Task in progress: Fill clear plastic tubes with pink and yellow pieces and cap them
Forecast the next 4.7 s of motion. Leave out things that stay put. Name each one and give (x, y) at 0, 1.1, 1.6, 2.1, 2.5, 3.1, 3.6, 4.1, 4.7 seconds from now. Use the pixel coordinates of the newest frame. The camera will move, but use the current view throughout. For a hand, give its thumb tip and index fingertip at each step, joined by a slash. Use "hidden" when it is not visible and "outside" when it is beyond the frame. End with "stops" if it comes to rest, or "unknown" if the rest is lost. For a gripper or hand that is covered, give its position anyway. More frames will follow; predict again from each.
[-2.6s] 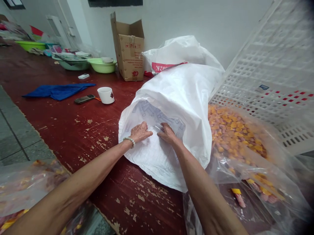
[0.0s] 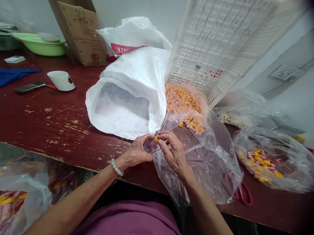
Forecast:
bunch of clear plastic tubes: (150, 144) (139, 148) (138, 146) (141, 146) (147, 148) (149, 148) (154, 152) (152, 149) (158, 154)
pink piece with yellow cap: (156, 140) (144, 143) (144, 143) (146, 142) (151, 144) (152, 144) (156, 148) (154, 145) hidden
left hand: (153, 156)/(159, 145) (140, 155)/(146, 147) (141, 153)/(146, 144) (148, 153)/(148, 144) (152, 157)/(152, 148) (150, 156)/(153, 146) (147, 153)/(154, 146) (146, 155)/(153, 146) (153, 161)/(159, 154)

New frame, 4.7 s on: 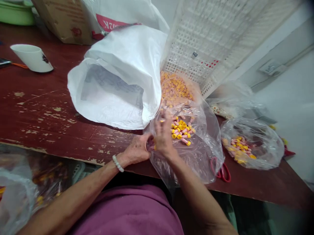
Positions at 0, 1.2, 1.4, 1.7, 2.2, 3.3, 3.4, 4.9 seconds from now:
bunch of clear plastic tubes: (151, 142) (153, 146) (147, 143) (134, 136) (144, 138) (148, 145) (140, 140) hidden
left hand: (146, 149)/(152, 142) (149, 151)/(154, 147) (149, 156)/(155, 153) (138, 147)/(139, 138) (142, 148)/(146, 140) (151, 157)/(153, 147) (143, 155)/(146, 140) unknown

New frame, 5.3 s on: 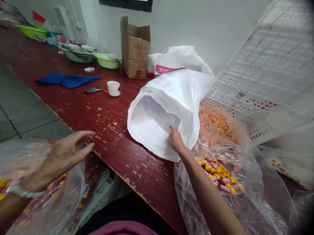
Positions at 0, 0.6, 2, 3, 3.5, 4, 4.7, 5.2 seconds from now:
bunch of clear plastic tubes: hidden hidden (155, 134) (152, 133) (156, 145) (161, 148) (155, 164) (161, 166)
left hand: (104, 141)/(106, 133) (183, 136)/(185, 129) (145, 125)/(144, 123) (155, 139)/(158, 128) (160, 149)/(161, 137) (160, 156)/(159, 141) (160, 160)/(167, 149) (168, 178)/(169, 160)
right hand: (174, 136)/(171, 127) (185, 138)/(185, 129) (166, 133)/(161, 127) (153, 131)/(156, 128) (155, 135)/(160, 129) (156, 143)/(158, 141) (158, 147)/(160, 141) (161, 168)/(171, 148)

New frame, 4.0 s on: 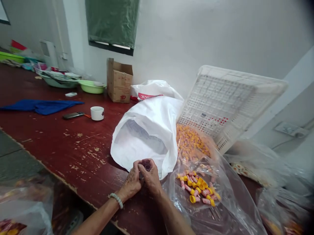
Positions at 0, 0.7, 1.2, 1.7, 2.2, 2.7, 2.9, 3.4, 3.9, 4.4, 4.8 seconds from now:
bunch of clear plastic tubes: (145, 168) (139, 186) (144, 187) (150, 187) (159, 194) (164, 205) (163, 203) (162, 197) (168, 203) (152, 189) (156, 191)
left hand: (144, 177)/(143, 162) (143, 180)/(148, 169) (151, 198)/(152, 180) (161, 198)/(158, 184) (164, 207)/(167, 192) (169, 228)/(169, 212) (170, 225)/(168, 212) (167, 215)/(167, 201) (172, 219)/(173, 208) (156, 205)/(158, 190) (157, 205)/(160, 189)
right hand: (139, 164)/(142, 162) (141, 169)/(144, 162) (144, 188)/(153, 167) (196, 199)/(192, 193) (195, 188)/(193, 182) (168, 218)/(170, 201) (172, 212)/(173, 196) (205, 199)/(204, 195) (189, 216)/(184, 198) (185, 186)/(183, 183) (187, 180)/(185, 174)

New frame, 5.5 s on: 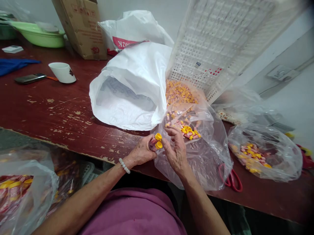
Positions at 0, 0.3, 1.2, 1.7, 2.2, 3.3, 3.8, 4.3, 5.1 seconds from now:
bunch of clear plastic tubes: (156, 143) (154, 143) (175, 135) (185, 132) (149, 137) (154, 147) (155, 147) (151, 142) (156, 142)
left hand: (157, 153)/(159, 145) (159, 152)/(161, 144) (183, 124)/(180, 126) (178, 130)/(184, 129) (156, 143)/(151, 132) (153, 152)/(159, 144) (156, 154)/(159, 148) (151, 150)/(153, 144) (159, 156)/(162, 143)
right hand: (163, 139)/(164, 132) (154, 150)/(156, 140) (191, 130)/(187, 128) (192, 134)/(193, 131) (275, 147)/(278, 141) (167, 142)/(161, 133) (159, 149)/(158, 142) (182, 130)/(181, 126) (162, 142)/(162, 137)

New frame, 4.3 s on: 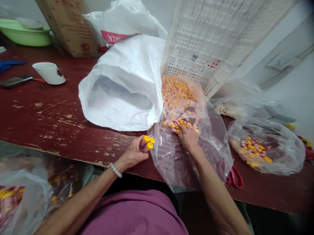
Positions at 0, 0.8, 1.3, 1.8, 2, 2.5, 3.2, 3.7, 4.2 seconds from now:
bunch of clear plastic tubes: (146, 144) (152, 144) (150, 145) (149, 146) (149, 146) (145, 148) (145, 154) (147, 157) (144, 153)
left hand: (147, 153)/(149, 146) (155, 158)/(158, 144) (155, 162)/(158, 153) (154, 163)/(156, 153) (152, 162)/(153, 154) (150, 162)/(151, 155) (149, 168)/(148, 160) (149, 170)/(151, 161) (149, 169)/(144, 162)
right hand: (179, 129)/(178, 124) (157, 144)/(157, 139) (143, 165)/(149, 144) (144, 164)/(146, 139) (141, 165)/(147, 140) (140, 164)/(142, 143) (138, 171)/(144, 146) (147, 169)/(147, 151) (141, 172)/(149, 145)

